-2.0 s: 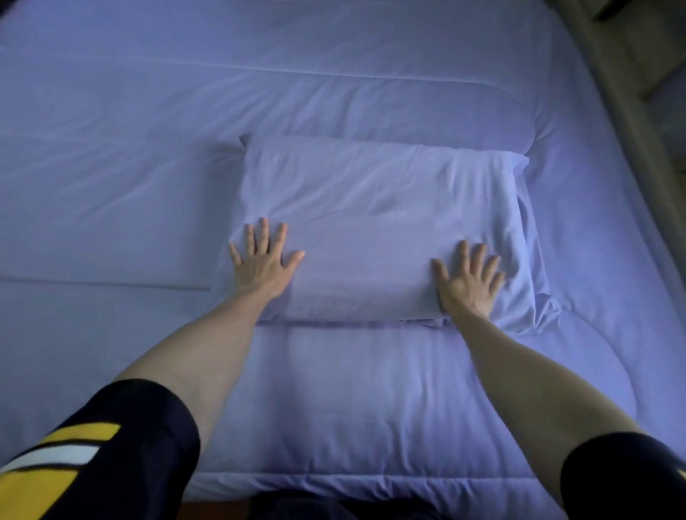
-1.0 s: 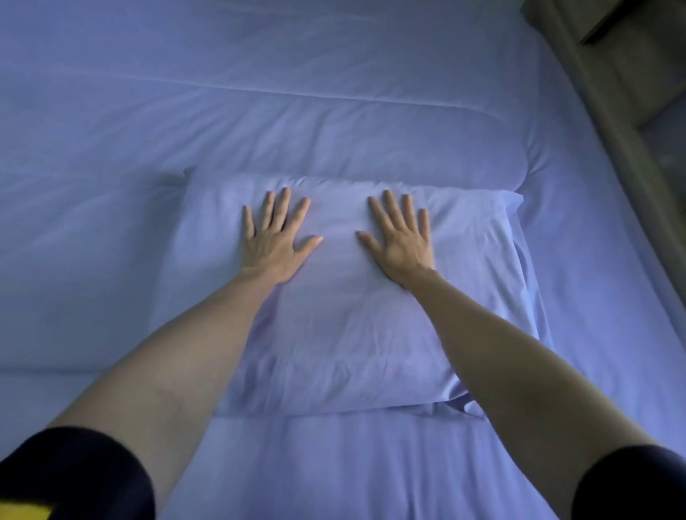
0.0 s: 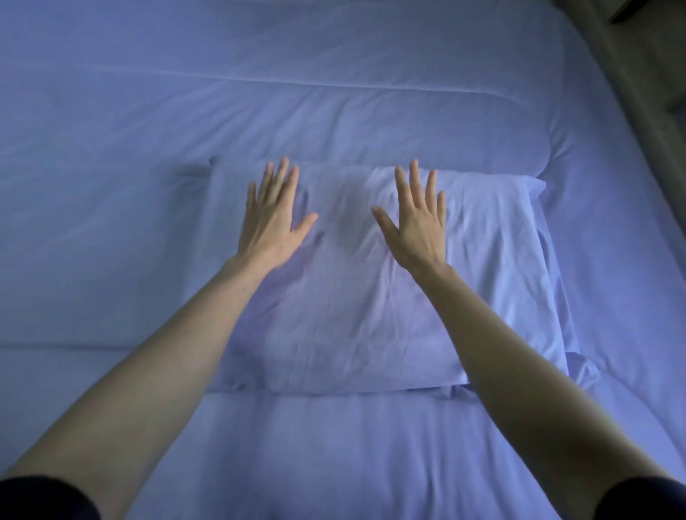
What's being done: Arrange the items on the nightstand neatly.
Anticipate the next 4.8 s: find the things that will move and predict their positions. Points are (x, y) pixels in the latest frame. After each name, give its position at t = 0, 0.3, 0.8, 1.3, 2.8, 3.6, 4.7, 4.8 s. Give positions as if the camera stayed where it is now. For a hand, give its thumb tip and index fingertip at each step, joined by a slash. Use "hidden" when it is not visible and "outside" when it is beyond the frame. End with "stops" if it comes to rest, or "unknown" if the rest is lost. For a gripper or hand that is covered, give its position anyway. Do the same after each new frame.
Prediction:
lavender pillow: (375, 273) (375, 273) (375, 273) (375, 273) (634, 391) outside outside outside
left hand: (312, 210)/(291, 165) (325, 262)/(305, 224) (381, 285)/(370, 244) (364, 214)/(352, 178) outside/(669, 179) outside outside outside
right hand: (376, 205)/(400, 167) (338, 271)/(353, 232) (428, 279)/(448, 242) (443, 217)/(466, 189) outside outside outside outside

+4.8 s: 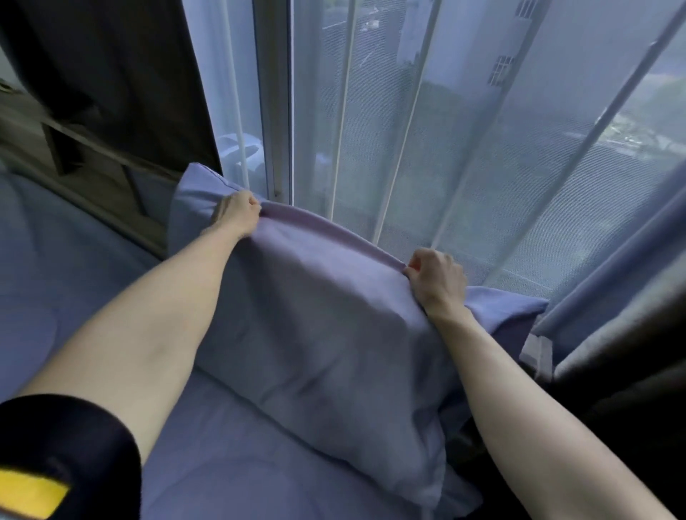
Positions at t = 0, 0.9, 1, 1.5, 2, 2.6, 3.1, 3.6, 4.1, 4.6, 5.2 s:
left hand: (255, 202)/(255, 206) (290, 239)/(279, 223) (296, 248)/(283, 230) (337, 369)/(319, 317) outside outside outside outside outside outside outside
right hand: (412, 268)/(413, 269) (367, 280)/(388, 265) (375, 287)/(397, 272) (473, 411)/(504, 362) outside outside outside outside outside outside outside

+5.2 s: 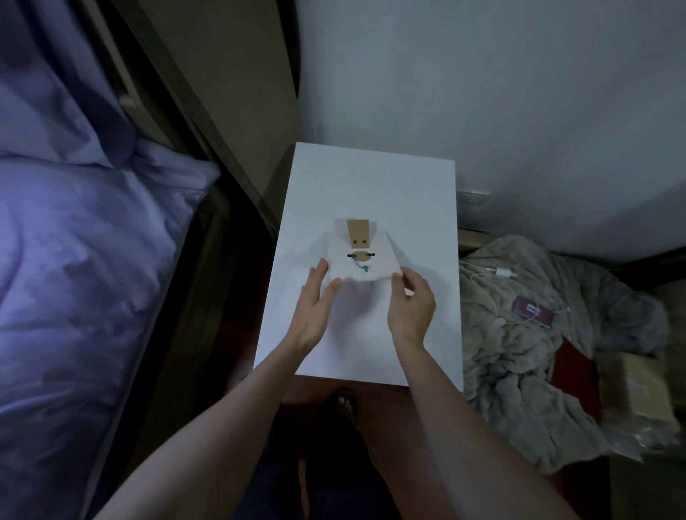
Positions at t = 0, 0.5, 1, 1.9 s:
white picture frame with brown stand: (361, 256) (355, 241) (353, 227) (334, 136)
left hand: (340, 278)/(325, 259) (330, 238)/(316, 219) (328, 218)/(314, 198) (316, 129)/(313, 117)
right hand: (400, 274)/(401, 268) (394, 239)/(395, 223) (387, 229)/(389, 208) (365, 141)/(361, 126)

